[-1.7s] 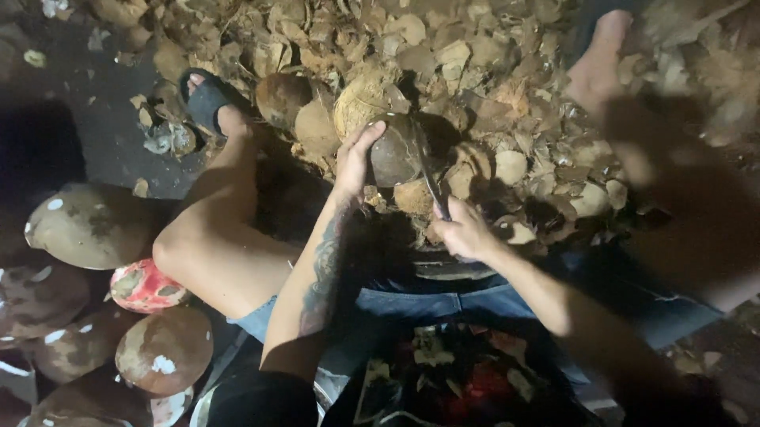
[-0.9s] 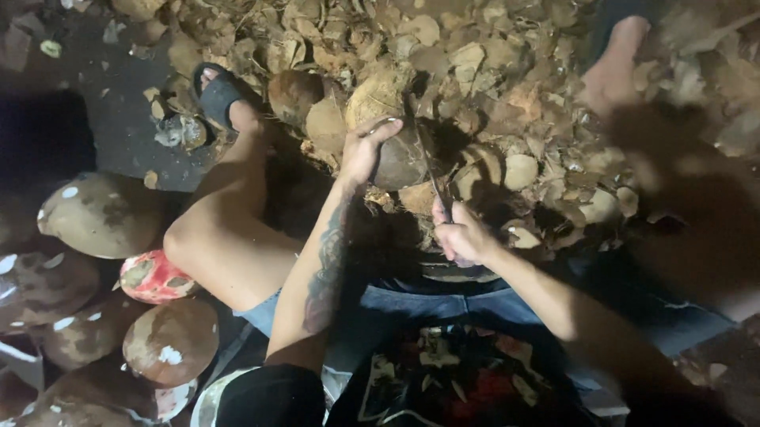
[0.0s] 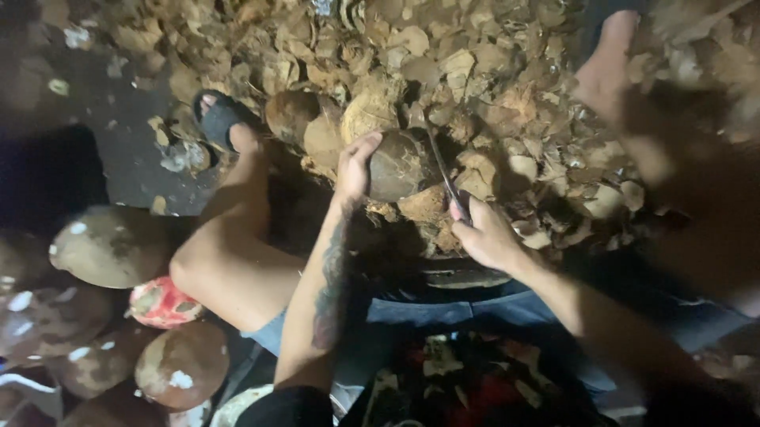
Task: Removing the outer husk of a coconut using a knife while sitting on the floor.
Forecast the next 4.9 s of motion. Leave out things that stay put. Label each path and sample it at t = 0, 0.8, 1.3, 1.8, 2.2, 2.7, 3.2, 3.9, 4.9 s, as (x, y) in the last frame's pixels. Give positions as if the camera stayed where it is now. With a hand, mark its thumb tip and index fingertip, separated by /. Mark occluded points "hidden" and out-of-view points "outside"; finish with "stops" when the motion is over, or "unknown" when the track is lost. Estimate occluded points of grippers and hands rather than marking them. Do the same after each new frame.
brown shelled coconut: (399, 165) (392, 163) (386, 169) (382, 168) (387, 163) (386, 168) (386, 166) (383, 163) (392, 164)
curved machete knife: (449, 184) (463, 191) (448, 200) (433, 201) (450, 178) (450, 183) (432, 193) (441, 183) (451, 197)
left hand: (381, 139)/(387, 134) (385, 142)/(382, 135) (376, 138)/(377, 139) (379, 137)/(381, 137) (373, 138)/(378, 137) (377, 144)/(380, 142) (376, 138)/(374, 136) (371, 136)/(371, 136) (375, 147)/(368, 135)
right hand: (455, 227)/(456, 227) (453, 209)/(452, 202) (447, 222)/(443, 216) (446, 234)/(441, 215) (440, 223)/(446, 226) (450, 216)/(452, 219) (428, 225)/(434, 225) (439, 230)/(450, 238) (440, 218)/(436, 213)

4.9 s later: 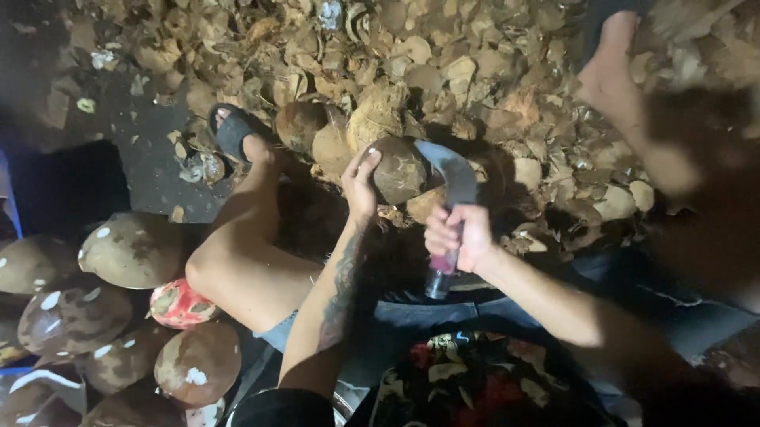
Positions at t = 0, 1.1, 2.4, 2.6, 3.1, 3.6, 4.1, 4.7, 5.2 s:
brown shelled coconut: (399, 170) (399, 167) (398, 178) (390, 177) (389, 183) (397, 181) (395, 185) (399, 179) (401, 176)
curved machete knife: (457, 199) (476, 241) (472, 195) (434, 207) (427, 222) (430, 193) (429, 196) (421, 205) (419, 203)
left hand: (382, 153)/(375, 142) (376, 135)/(371, 142) (381, 170)/(384, 146) (362, 164)/(364, 149) (369, 154)/(375, 145) (378, 161)/(382, 148) (410, 207)/(386, 151) (413, 212)/(384, 155) (423, 210)/(387, 157)
right hand: (447, 220)/(444, 216) (459, 244)/(467, 246) (457, 238)/(455, 232) (445, 258)/(439, 240) (435, 250)/(437, 233) (439, 215)/(442, 229) (442, 219)/(440, 222) (425, 232)/(436, 216) (425, 230)/(437, 209)

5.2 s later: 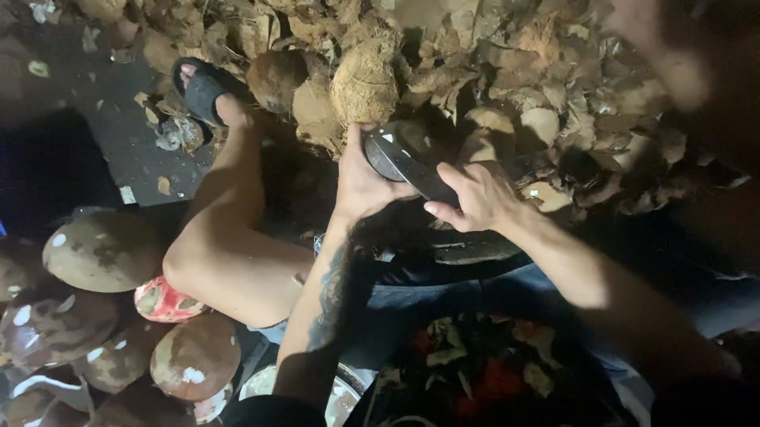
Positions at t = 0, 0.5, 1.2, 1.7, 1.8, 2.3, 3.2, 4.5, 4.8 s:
brown shelled coconut: (399, 151) (403, 152) (403, 157) (403, 151) (403, 152) (403, 161) (399, 156) (416, 147) (405, 149)
curved machete knife: (422, 176) (430, 176) (462, 132) (428, 174) (428, 174) (454, 135) (432, 177) (441, 138) (438, 170)
left hand: (426, 189)/(381, 129) (430, 190)/(385, 131) (429, 196)/(384, 134) (423, 187)/(390, 127) (424, 186)/(391, 128) (422, 192)/(389, 129) (420, 186)/(385, 125) (427, 187)/(388, 106) (423, 184)/(382, 111)
right hand: (429, 207)/(441, 180) (444, 201)/(446, 174) (469, 159)/(467, 157) (433, 199)/(447, 172) (435, 197)/(450, 172) (462, 155)/(475, 153) (433, 196)/(448, 178) (455, 162)/(467, 182) (450, 191)/(451, 180)

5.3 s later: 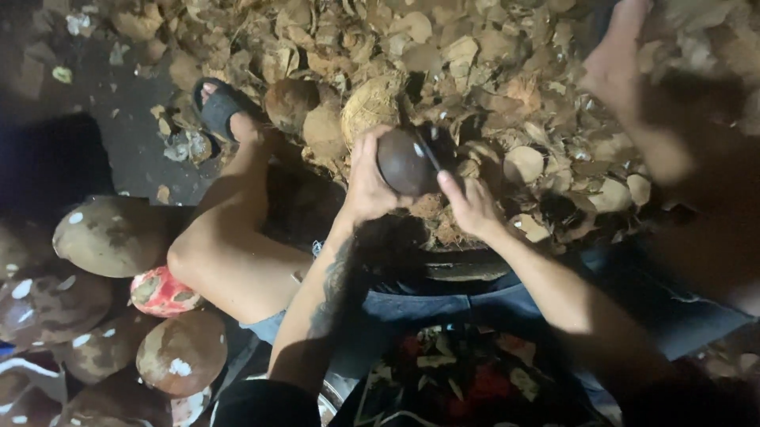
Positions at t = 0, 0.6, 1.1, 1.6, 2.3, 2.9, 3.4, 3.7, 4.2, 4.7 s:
curved machete knife: (433, 159) (450, 180) (430, 167) (455, 152) (465, 157) (465, 156) (468, 160) (444, 153) (432, 158) (424, 181)
left hand: (423, 203)/(395, 128) (421, 196)/(383, 115) (426, 198)/(389, 121) (427, 195)/(394, 125) (427, 182)/(397, 121) (427, 190)/(403, 127) (356, 141)/(387, 128) (363, 142)/(395, 125) (390, 132)/(389, 142) (366, 149)/(374, 140)
right hand: (442, 184)/(450, 204) (454, 213)/(455, 209) (429, 190)/(437, 197) (451, 164)/(453, 186) (469, 184)/(470, 204) (468, 165)/(465, 196) (480, 143)/(461, 170) (454, 163)/(456, 213) (435, 167)/(452, 187) (439, 212)/(430, 215)

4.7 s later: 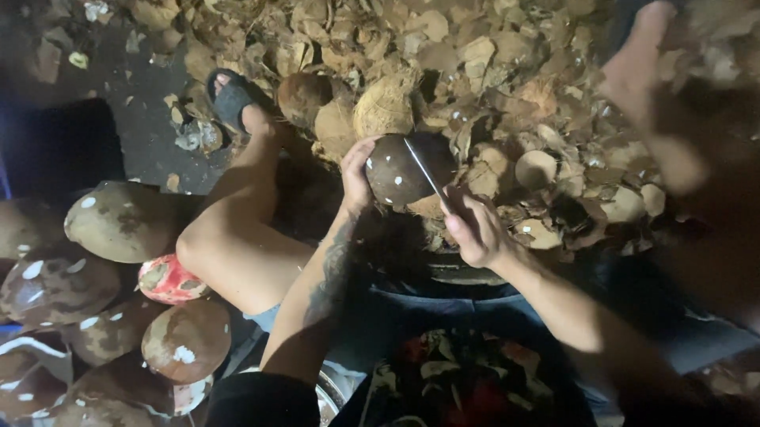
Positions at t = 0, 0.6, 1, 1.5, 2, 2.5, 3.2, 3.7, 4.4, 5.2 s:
brown shelled coconut: (403, 168) (396, 173) (394, 176) (393, 171) stops
left hand: (375, 149)/(383, 140) (366, 150)/(382, 137) (363, 152)/(380, 137) (362, 147)/(379, 131) (369, 149)/(388, 132) (366, 150)/(385, 133) (364, 148)/(381, 134) (358, 143)/(374, 141) (349, 146)/(366, 143) (352, 144)/(369, 143)
right hand: (448, 215)/(437, 217) (441, 190)/(438, 207) (437, 198)/(442, 221) (431, 196)/(437, 218) (433, 205)/(437, 222) (440, 192)/(440, 214) (434, 198)/(439, 224) (436, 179)/(447, 203) (429, 179)/(441, 211) (429, 179)/(446, 198)

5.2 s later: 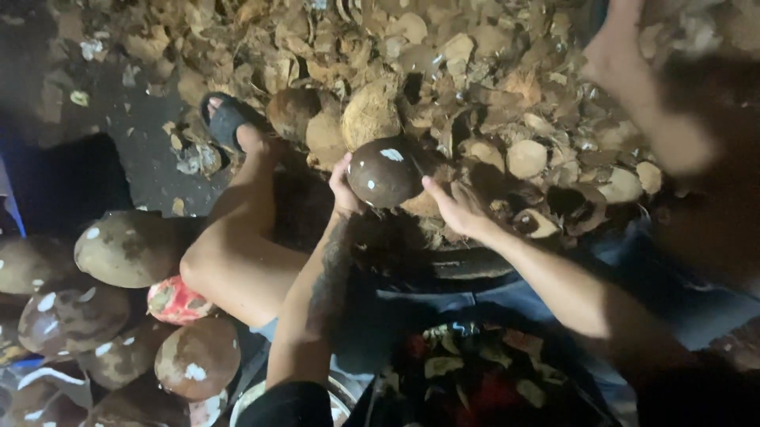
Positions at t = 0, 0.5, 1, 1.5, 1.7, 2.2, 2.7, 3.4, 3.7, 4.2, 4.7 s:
brown shelled coconut: (385, 172) (384, 167) (389, 165) (398, 160) (396, 160) (394, 159) (424, 153) (590, 127) (487, 17) (383, 9) (374, 26)
curved machete knife: (419, 170) (414, 172) (470, 122) (483, 119) (485, 129) (482, 127) (486, 144) hidden hidden hidden hidden
left hand: (344, 150)/(361, 147) (348, 149)/(363, 147) (352, 148)/(371, 140) (373, 144)/(375, 127) (371, 145)/(373, 127) (372, 141)/(374, 127) (426, 136)/(405, 117) (606, 173)/(605, 66) (487, 102)/outside (393, 80)/outside (388, 99)/outside
right hand: (421, 177)/(441, 194) (426, 190)/(428, 212) (464, 129)/(471, 152) (467, 132)/(487, 136) (462, 142)/(485, 135) (463, 142)/(478, 128) (406, 169)/(439, 124) (618, 148)/(598, 99) (461, 80)/outside (366, 68)/outside (370, 80)/outside

